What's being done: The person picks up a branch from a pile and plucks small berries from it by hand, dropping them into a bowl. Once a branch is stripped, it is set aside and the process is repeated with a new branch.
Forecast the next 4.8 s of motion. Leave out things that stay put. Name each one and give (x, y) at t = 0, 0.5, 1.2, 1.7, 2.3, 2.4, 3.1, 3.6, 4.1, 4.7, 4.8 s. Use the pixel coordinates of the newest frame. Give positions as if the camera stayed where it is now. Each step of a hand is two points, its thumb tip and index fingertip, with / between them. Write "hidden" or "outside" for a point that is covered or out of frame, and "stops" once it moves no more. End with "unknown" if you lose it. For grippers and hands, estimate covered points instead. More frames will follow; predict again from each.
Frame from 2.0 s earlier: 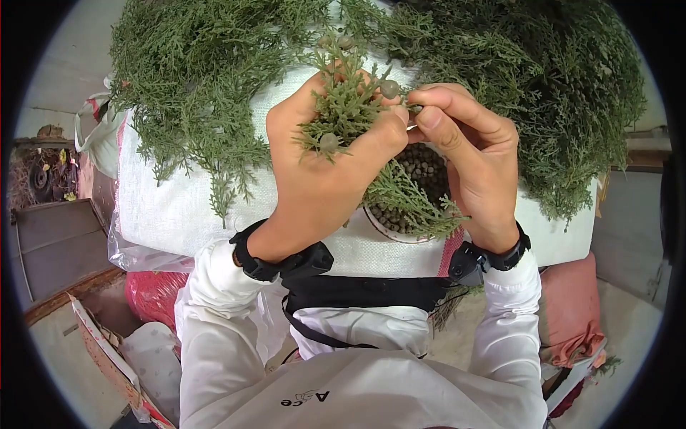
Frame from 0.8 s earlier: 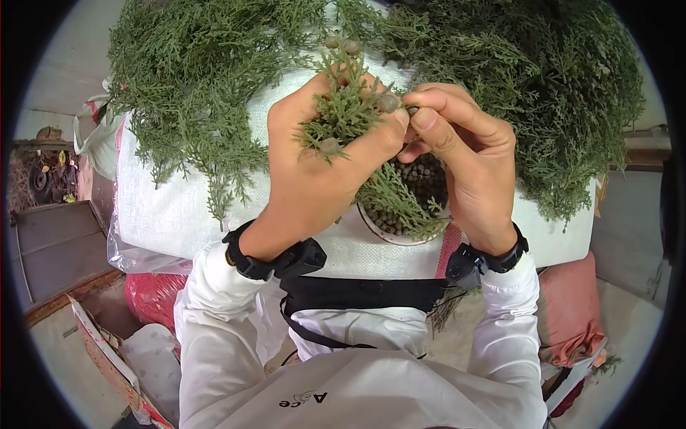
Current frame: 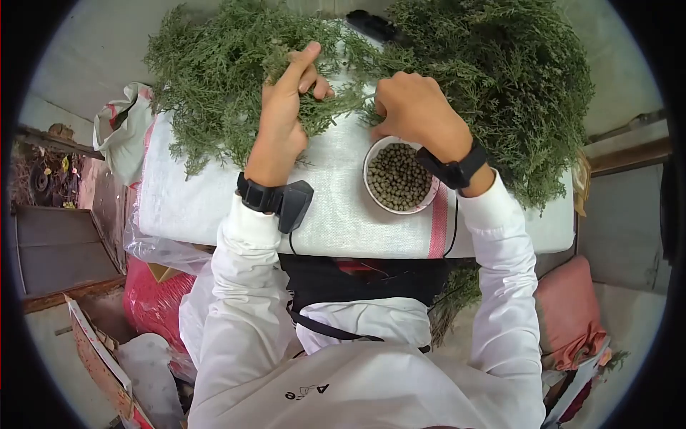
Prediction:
bunch of cypress sprigs with berries: (313, 97) (328, 113) (316, 109) (350, 122) (355, 121) (354, 122) (351, 108) (339, 112) (344, 107) (362, 118) (362, 118)
green cypress sprig: (370, 107) (360, 107) (416, 103) (382, 162) (386, 164) (382, 164) hidden hidden hidden hidden hidden
small round berry: hidden hidden hidden hidden hidden hidden hidden (424, 143) (403, 76) (406, 95) (405, 94)
left hand: (318, 55)/(310, 61) (357, 81)/(357, 88) (353, 73)/(355, 82) (388, 101)/(394, 99) (389, 115)/(386, 103) (387, 111)/(386, 100) (384, 105)/(376, 94) (381, 93)/(372, 88) (378, 94)/(369, 85) (394, 119)/(387, 111) (394, 119)/(388, 111)
right hand: (384, 119)/(387, 103) (380, 106)/(382, 99) (457, 119)/(443, 99) (417, 165)/(399, 151) (423, 166)/(409, 148) (413, 175)/(402, 154) (402, 191)/(399, 178) (432, 150)/(428, 137) (413, 86)/(403, 76) (416, 98)/(402, 85) (417, 97)/(403, 84)

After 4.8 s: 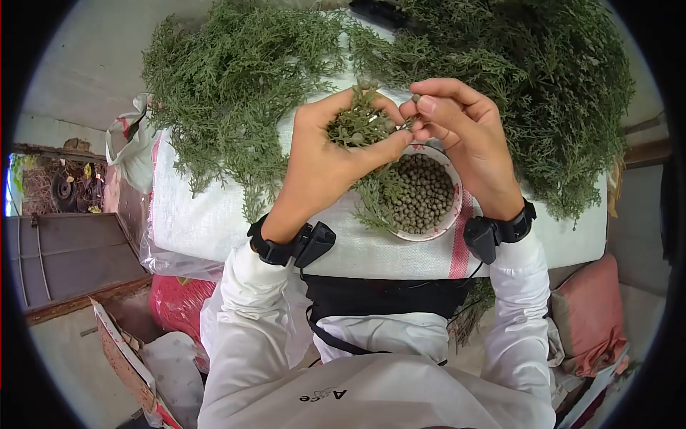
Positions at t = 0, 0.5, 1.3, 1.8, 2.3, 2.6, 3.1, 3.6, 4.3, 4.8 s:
bunch of cypress sprigs with berries: (362, 134) (351, 133) (357, 132) (347, 128) (348, 131) (354, 132) (354, 132) (354, 132) (363, 132) (354, 128)
small round berry: (416, 99) (423, 97) (426, 91) (409, 109) (402, 114) (404, 115) (403, 114) (402, 113) (408, 118) (410, 114)
left hand: (403, 132)/(395, 122) (394, 113)/(390, 109) (401, 117)/(398, 112) (392, 115)/(394, 115) (389, 117)/(384, 120) (395, 120)/(389, 120) unknown
right hand: (431, 102)/(412, 85) (436, 100)/(418, 84) (441, 90)/(421, 84) (419, 111)/(404, 104) (413, 116)/(401, 107) (412, 119)/(402, 105) (411, 120)/(401, 103) (411, 118)/(402, 101) (419, 120)/(407, 107) (421, 116)/(407, 105)

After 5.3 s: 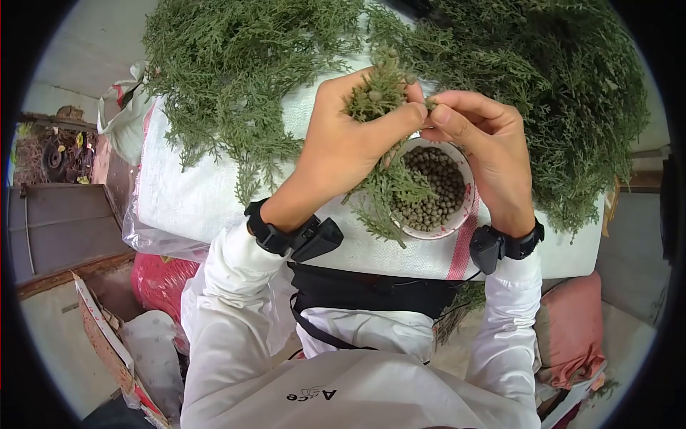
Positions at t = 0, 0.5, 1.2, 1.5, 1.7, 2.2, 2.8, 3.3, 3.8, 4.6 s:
bunch of cypress sprigs with berries: (381, 113) (336, 82) (286, 72) (308, 81) (282, 82) (253, 79) (272, 95) (327, 103) (333, 95) (341, 110)
small cypress sprig: hidden hidden outside outside outside (512, 10) outside hidden hidden hidden
leafy cypress branch: hidden hidden (377, 74) (377, 74) (377, 74) (377, 74) (377, 74) (390, 85) (446, 69) (495, 111)
left hand: (418, 110)/(414, 108) (374, 56)/(369, 57) (311, 20)/(310, 20) (348, 48)/(339, 35) (323, 41)/(316, 30) (287, 21)/(276, 20) (264, 20)/(267, 40) (365, 77)/(373, 60) (359, 73)/(364, 50) (393, 71)/(394, 68)
right hand: (440, 110)/(428, 98) (407, 15)/(393, 8) outside outside outside outside outside (394, 69)/(400, 40) (452, 62)/(440, 3) (540, 128)/(502, 42)

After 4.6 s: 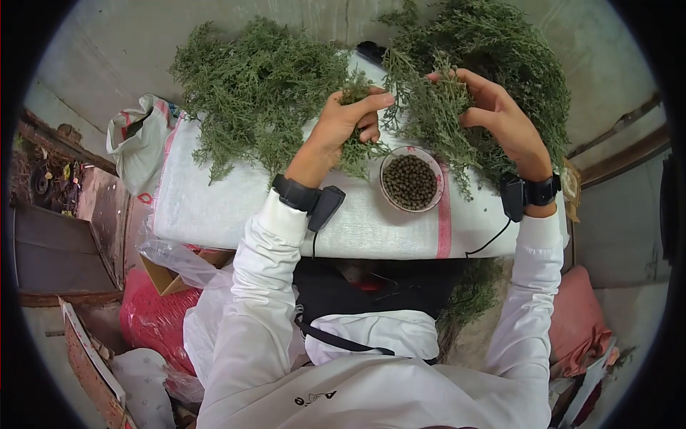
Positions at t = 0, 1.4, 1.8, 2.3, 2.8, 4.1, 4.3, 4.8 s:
bunch of cypress sprigs with berries: (357, 123) (342, 117) (353, 128) (335, 114) (359, 127) (348, 125) (347, 125) (353, 127)
leafy cypress branch: (437, 107) (511, 80) outside hidden hidden hidden hidden hidden
thin cypress sprig: hidden hidden hidden hidden (399, 94) (381, 146) (384, 145) hidden
left hand: (387, 99)/(385, 99) (342, 77)/(343, 87) (364, 86)/(360, 93) (340, 77)/(339, 83) (388, 100)/(386, 100) (375, 94)/(378, 98) (374, 95)/(373, 102) (366, 93)/(373, 100)
right hand: (467, 117)/(440, 77) (532, 99)/(516, 40) (534, 2)/outside (529, 6)/outside (407, 91)/(406, 66) (415, 182)/(410, 169) (413, 185)/(409, 174) (415, 110)/(406, 106)

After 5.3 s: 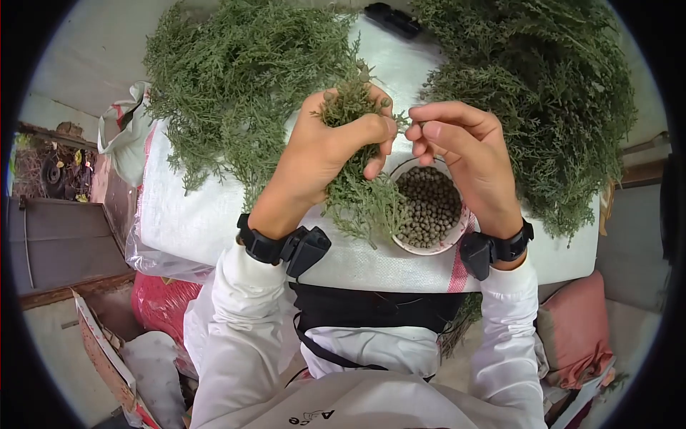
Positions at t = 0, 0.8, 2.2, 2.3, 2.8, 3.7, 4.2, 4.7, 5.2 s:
bunch of cypress sprigs with berries: (352, 134) (352, 127) (353, 128) (354, 126) (354, 128) (360, 134) (361, 129) stops
small round berry: (422, 124) (413, 125) (412, 124) (411, 123) (412, 124) (411, 132) (416, 125) stops
left hand: (388, 120)/(391, 118) (394, 122)/(391, 115) (400, 126)/(393, 119) (398, 123)/(392, 119) (400, 125)/(392, 121) (404, 134)/(392, 129) (400, 127)/(396, 119) (403, 127)/(403, 121) (404, 121)/(403, 120)
right hand: (434, 123)/(414, 112) (424, 130)/(412, 108) (420, 128)/(407, 112) (421, 126)/(409, 111) (424, 126)/(411, 114) (424, 132)/(413, 118) (430, 129)/(418, 113) stops

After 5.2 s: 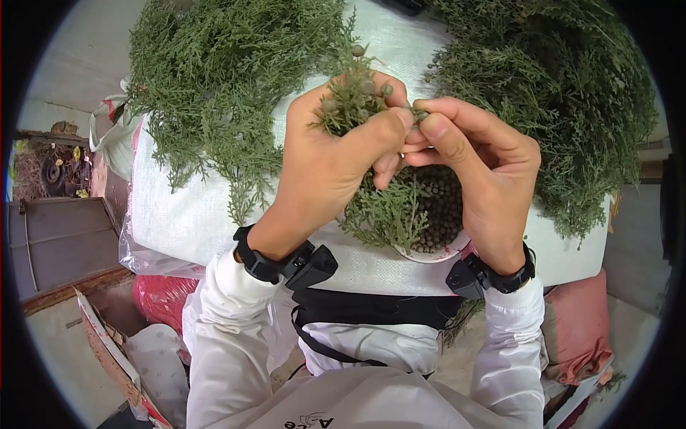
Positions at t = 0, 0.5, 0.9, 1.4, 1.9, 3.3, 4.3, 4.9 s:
bunch of cypress sprigs with berries: (357, 118) (361, 119) (362, 117) (375, 150) (378, 250) (275, 130) (358, 175) (329, 160)
short cypress sprig: hidden hidden hidden (313, 101) (313, 101) (397, 221) (420, 165) hidden
left hand: (407, 110)/(405, 108) (409, 108)/(407, 106) (410, 111)/(409, 106) (439, 177)/(431, 125) (407, 296)/(420, 263) (323, 61)/(333, 78) (417, 132)/(429, 129) (361, 87)/(366, 89)

